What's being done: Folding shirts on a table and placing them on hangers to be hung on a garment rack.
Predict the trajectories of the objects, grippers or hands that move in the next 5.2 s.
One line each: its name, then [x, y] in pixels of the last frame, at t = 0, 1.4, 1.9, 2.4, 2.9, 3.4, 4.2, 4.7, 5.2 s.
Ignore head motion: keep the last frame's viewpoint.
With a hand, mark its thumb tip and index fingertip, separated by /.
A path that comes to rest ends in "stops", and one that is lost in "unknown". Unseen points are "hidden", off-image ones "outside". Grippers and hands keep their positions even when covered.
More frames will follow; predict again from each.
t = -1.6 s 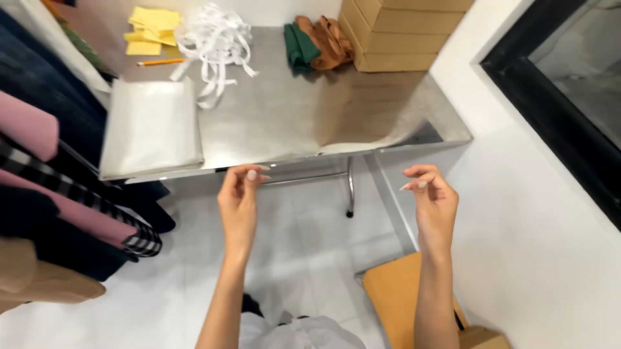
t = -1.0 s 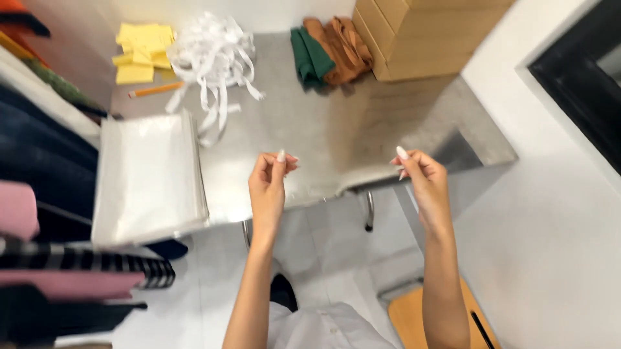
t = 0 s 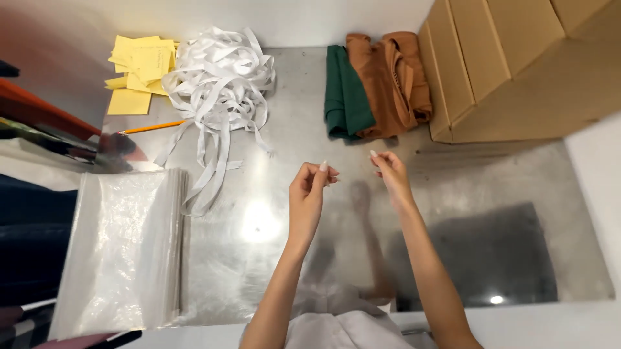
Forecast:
dark green shirt: [346, 94] [336, 90] [310, 175] [292, 213] [294, 257] [327, 273] [326, 258] [356, 253] [392, 267]
left hand: [326, 164]/[329, 181] [310, 152]/[317, 165] [305, 162]/[291, 169] [287, 215]/[286, 203] [289, 265]/[271, 239] [306, 273]/[287, 252] [241, 261]/[231, 249] [291, 257]/[273, 241] [311, 260]/[288, 259]
right hand: [373, 154]/[373, 158] [338, 132]/[337, 107] [310, 201]/[310, 185] [290, 212]/[307, 201] [302, 252]/[315, 236] [367, 259]/[383, 244] [414, 255]/[424, 245] [453, 248]/[463, 239] [456, 250]/[491, 239]

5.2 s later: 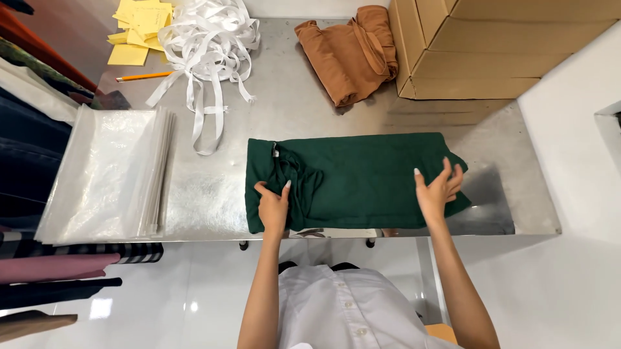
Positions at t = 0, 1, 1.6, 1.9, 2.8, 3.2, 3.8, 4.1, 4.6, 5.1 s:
dark green shirt: [357, 182] [331, 198] [250, 227] [241, 246] outside outside outside outside outside outside
left hand: [287, 184]/[266, 185] [214, 221]/[210, 228] [171, 260]/[172, 264] [170, 293]/[178, 295] outside outside outside outside outside outside
right hand: [416, 174]/[446, 160] [247, 214]/[243, 191] [178, 268]/[183, 252] [184, 305]/[193, 287] outside outside outside outside outside outside

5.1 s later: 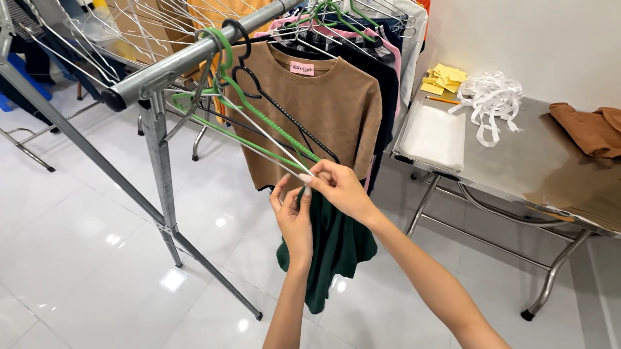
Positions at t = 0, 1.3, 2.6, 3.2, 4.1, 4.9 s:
dark green shirt: [330, 247] [405, 291] [447, 281] [471, 302] [447, 269] [351, 221]
silver wire hanger: [247, 128] [443, 245] [614, 266] outside [560, 213] [403, 111]
left hand: [307, 190]/[310, 191] [423, 221]/[428, 226] [436, 208]/[441, 212] [491, 231]/[493, 230] [468, 207]/[463, 209] [396, 146]/[395, 143]
right hand: [306, 180]/[307, 181] [451, 212]/[441, 221] [594, 251]/[587, 264] [605, 270]/[609, 285] [596, 236]/[592, 239] [432, 148]/[433, 157]

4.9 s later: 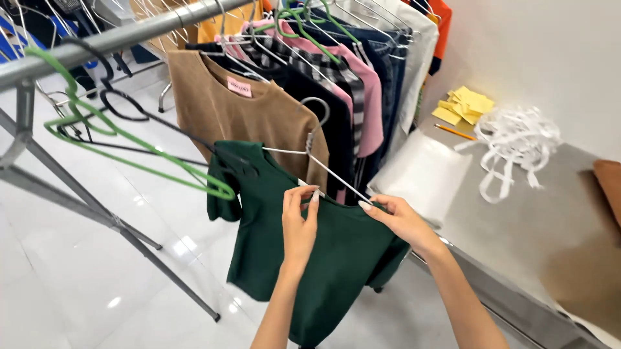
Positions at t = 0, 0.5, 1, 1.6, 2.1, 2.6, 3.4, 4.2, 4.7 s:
dark green shirt: [310, 247] [261, 176] [239, 171] [232, 186] stops
rust brown shirt: [610, 189] [610, 189] [610, 189] [610, 189] [610, 189] [610, 189] [610, 189] outside [617, 253]
silver wire hanger: [310, 161] [236, 67] [204, 58] [207, 71] hidden hidden hidden hidden hidden
left hand: [316, 196]/[318, 190] [283, 121]/[269, 108] [273, 115]/[249, 102] [298, 128]/[271, 114] [503, 211]/[495, 202] outside [620, 180]/[615, 182] [596, 216]/[589, 220] [593, 258]/[557, 243]
right hand: [362, 206]/[363, 215] [292, 126]/[289, 133] [258, 121]/[254, 112] [340, 124]/[332, 112] outside outside [614, 261]/[614, 264] [597, 238]/[618, 230] [564, 292]/[584, 279]

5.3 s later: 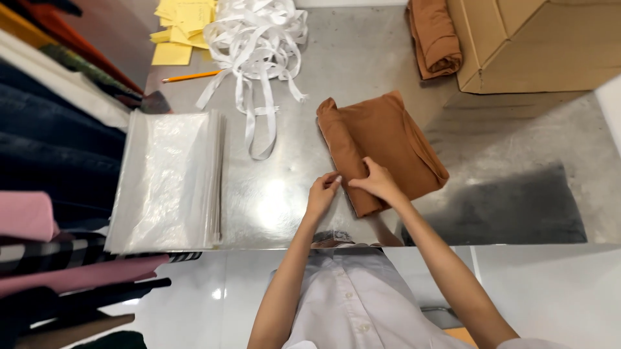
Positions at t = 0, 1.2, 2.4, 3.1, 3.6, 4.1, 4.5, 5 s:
rust brown shirt: [380, 153] [364, 171] [393, 289] outside outside outside outside outside
left hand: [342, 176]/[339, 172] [301, 167]/[300, 172] [333, 297]/[329, 271] outside outside outside outside outside
right hand: [348, 184]/[359, 164] [332, 188]/[330, 178] [411, 315]/[398, 327] [325, 344]/[325, 324] outside outside outside outside

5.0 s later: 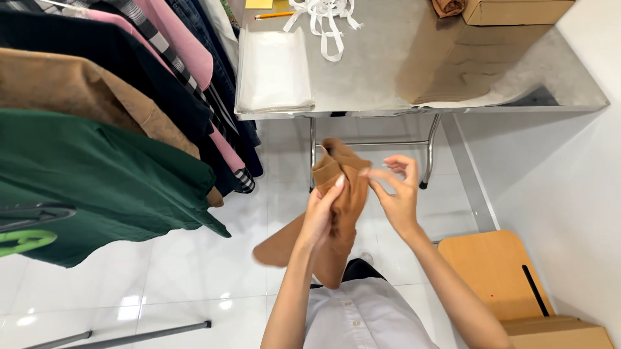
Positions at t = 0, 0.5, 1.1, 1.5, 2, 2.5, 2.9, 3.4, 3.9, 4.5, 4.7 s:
rust brown shirt: [335, 208] [334, 219] [356, 300] outside outside [57, 319] [75, 311] [147, 343] [268, 291] [357, 284] [357, 294]
green plastic hanger: [25, 241] [25, 241] [25, 241] [25, 241] [25, 241] outside outside [62, 232] [379, 195] [498, 197] [508, 203]
left hand: [345, 178]/[346, 174] [320, 191]/[322, 187] [281, 278]/[275, 284] [189, 332]/[185, 336] [64, 327]/[57, 327] [12, 272]/[16, 280] [21, 271]/[20, 274] [160, 284]/[155, 283] [240, 250]/[240, 248] [305, 236]/[306, 236] [309, 233]/[310, 234]
right hand: [368, 175]/[369, 171] [364, 208]/[368, 192] [461, 276]/[465, 263] [399, 280]/[381, 275] [165, 265]/[152, 255] [76, 238]/[85, 225] [117, 232]/[142, 237] [139, 285]/[143, 274] [405, 223]/[362, 229] [491, 228]/[445, 241] [494, 234]/[457, 252]

